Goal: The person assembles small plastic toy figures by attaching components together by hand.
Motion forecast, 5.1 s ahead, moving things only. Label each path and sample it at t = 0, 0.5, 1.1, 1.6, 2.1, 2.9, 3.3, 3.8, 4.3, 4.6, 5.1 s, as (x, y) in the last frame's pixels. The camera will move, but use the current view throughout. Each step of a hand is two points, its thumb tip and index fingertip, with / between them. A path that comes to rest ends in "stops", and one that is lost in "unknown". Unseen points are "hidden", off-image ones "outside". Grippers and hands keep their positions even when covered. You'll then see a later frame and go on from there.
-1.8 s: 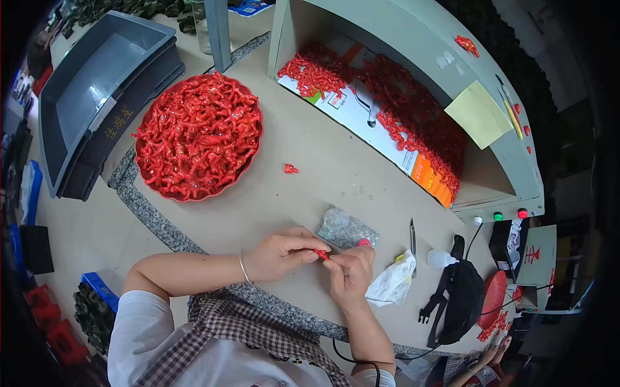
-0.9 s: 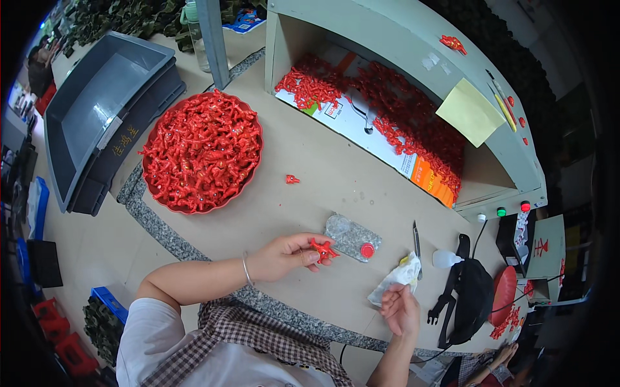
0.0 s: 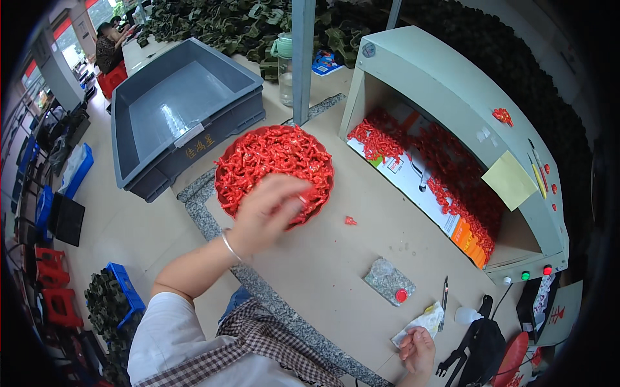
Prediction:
red plastic toy figure: hidden hidden hidden hidden (427, 172) (355, 247) (355, 242) (360, 249) (362, 262) (355, 252) (345, 241)
small red toy limb: hidden hidden hidden hidden hidden hidden hidden hidden (426, 300) (413, 305) (406, 306)
left hand: (296, 202)/(307, 188) (314, 152)/(332, 140) (377, 155)/(377, 152) (431, 181)/(431, 180) (424, 179)/(426, 171) (351, 239)/(364, 241) (348, 240)/(359, 232) (353, 248)/(367, 240) (356, 252)/(370, 252) (349, 244)/(359, 242) (345, 242)/(354, 240)
right hand: (421, 330)/(412, 332) (440, 307)/(432, 307) (435, 313)/(430, 310) (434, 311)/(430, 309) (438, 308)/(434, 306) (469, 266)/(472, 262) (471, 235)/(474, 235) (479, 239)/(480, 238) (435, 298)/(429, 298) (412, 308)/(415, 303) (402, 309)/(410, 306)

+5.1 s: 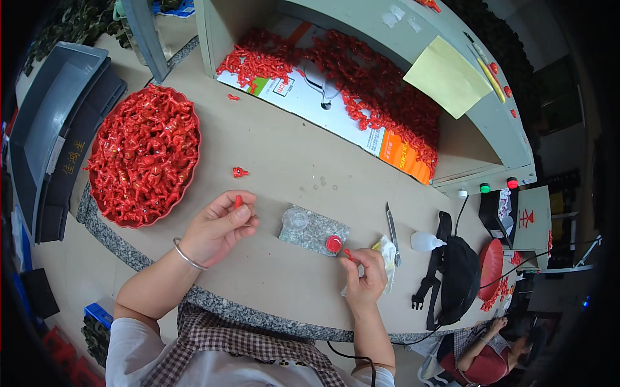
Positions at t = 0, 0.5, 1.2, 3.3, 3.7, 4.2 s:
red plastic toy figure: (238, 204) (239, 204) (251, 210) (284, 254) (284, 249) (301, 239)
small red toy limb: (347, 253) (339, 255) (336, 252) (298, 261) (295, 255) hidden
left hand: (237, 206)/(250, 198) (244, 214)/(259, 203) (246, 220)/(256, 204) (279, 259)/(287, 247) (277, 255)/(285, 243) (291, 250)/(297, 239)
right hand: (344, 257)/(352, 253) (340, 256)/(346, 255) (338, 254)/(344, 252) (288, 262)/(296, 256) (292, 257)/(296, 252) (306, 246)/(310, 235)

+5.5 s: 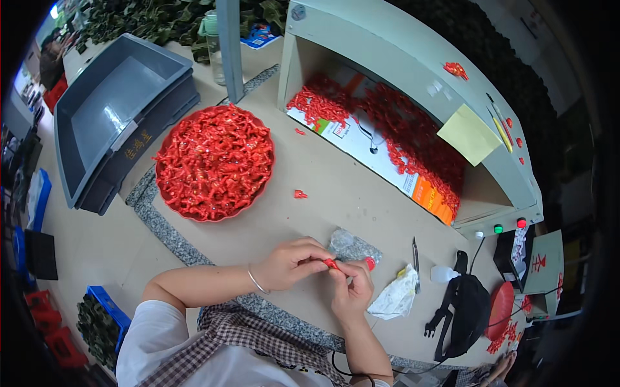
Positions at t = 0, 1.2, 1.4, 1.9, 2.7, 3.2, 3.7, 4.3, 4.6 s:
red plastic toy figure: (328, 262) (321, 252) (320, 255) (295, 238) (307, 231) (319, 325) (295, 356) (326, 283) (324, 280)
small red toy limb: hidden (308, 262) (321, 265) (369, 276) (378, 273) (369, 271) (368, 270) (375, 270) (376, 270)
left hand: (321, 266)/(330, 258) (319, 238)/(338, 244) (318, 239)/(337, 247) (302, 226)/(315, 226) (302, 227)/(316, 210) (316, 316)/(330, 320) (287, 359)/(303, 361) (324, 292)/(333, 284) (323, 288)/(331, 281)
right hand: (331, 269)/(337, 265) (323, 272)/(322, 259) (312, 273)/(306, 258) (371, 278)/(371, 269) (376, 275)/(382, 270) (372, 277)/(376, 270) (371, 276)/(374, 269) (382, 267)/(381, 274) (385, 263)/(382, 276)

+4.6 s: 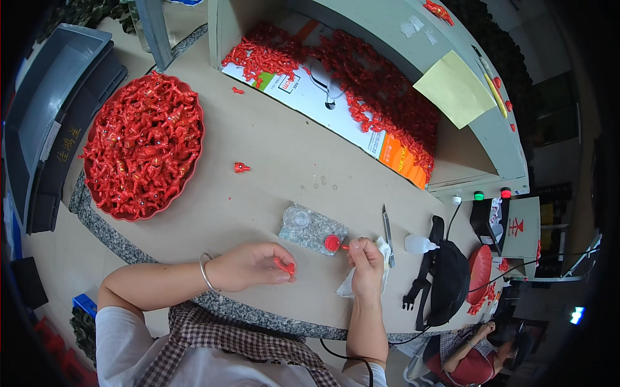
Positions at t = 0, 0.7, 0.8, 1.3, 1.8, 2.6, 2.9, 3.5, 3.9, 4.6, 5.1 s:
red plastic toy figure: (285, 267) (285, 265) (286, 267) (276, 259) (277, 256) (287, 268) (289, 268) (290, 259) (292, 261) (289, 261) (288, 257)
small red toy limb: (345, 248) (331, 266) (313, 274) (297, 267) (323, 260) (340, 244) (339, 245) (351, 249) (300, 272) (293, 266) (293, 263)
left hand: (285, 278)/(292, 268) (287, 272)/(296, 266) (289, 273)/(299, 269) (286, 270)/(293, 266) (286, 265)/(294, 257) (287, 278)/(298, 267) (286, 277)/(296, 267) (283, 257)/(299, 249) (286, 260)/(301, 251) (283, 265)/(295, 254) (282, 260)/(296, 250)
right hand: (355, 240)/(351, 254) (337, 271)/(340, 265) (322, 277)/(323, 271) (301, 278)/(310, 261) (330, 259)/(322, 269) (345, 239)/(346, 255) (345, 238)/(345, 254) (357, 243)/(353, 256) (300, 279)/(311, 274) (298, 267)/(308, 267) (298, 264)/(307, 265)

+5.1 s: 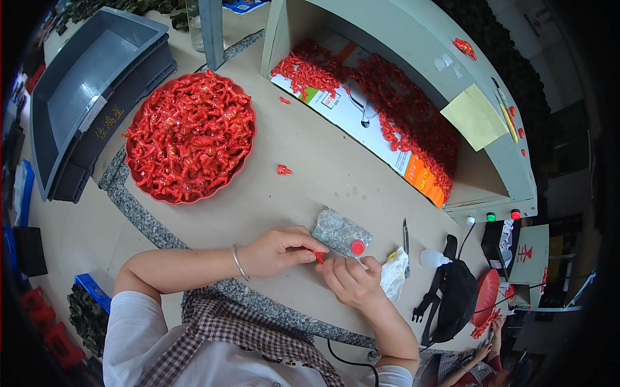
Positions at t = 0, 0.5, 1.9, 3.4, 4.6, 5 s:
red plastic toy figure: (318, 255) (317, 252) (320, 250) (261, 176) hidden hidden
left hand: (312, 258)/(325, 249) (312, 255)/(324, 246) (309, 250)/(322, 244) (254, 184)/(263, 156) (195, 147)/(200, 121) (190, 163)/(190, 119)
right hand: (326, 262)/(334, 264) (325, 260)/(334, 263) (321, 256)/(334, 252) (379, 258)/(382, 257) (384, 259)/(383, 257) (384, 261)/(384, 259)

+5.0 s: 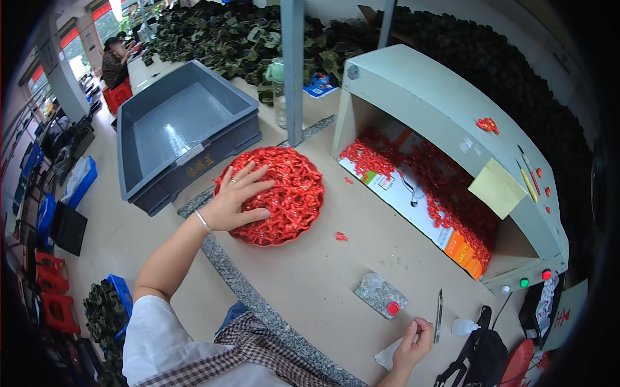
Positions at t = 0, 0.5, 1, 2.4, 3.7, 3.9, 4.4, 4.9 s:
small red toy limb: hidden hidden hidden hidden hidden (473, 254) (448, 283) (405, 322)
left hand: (267, 216)/(272, 184) (399, 198)/(406, 187) (419, 201)/(423, 197) (345, 292)/(358, 296) (352, 290)/(363, 289) (346, 297)/(356, 295) (347, 297)/(358, 294) (348, 309)/(359, 304)
right hand: (414, 323)/(415, 322) (403, 321)/(405, 320) (402, 320)/(405, 318) (349, 191)/(346, 183) (474, 248)/(472, 248) (468, 248)/(468, 246) (469, 249)/(467, 249) (408, 322)/(405, 321)

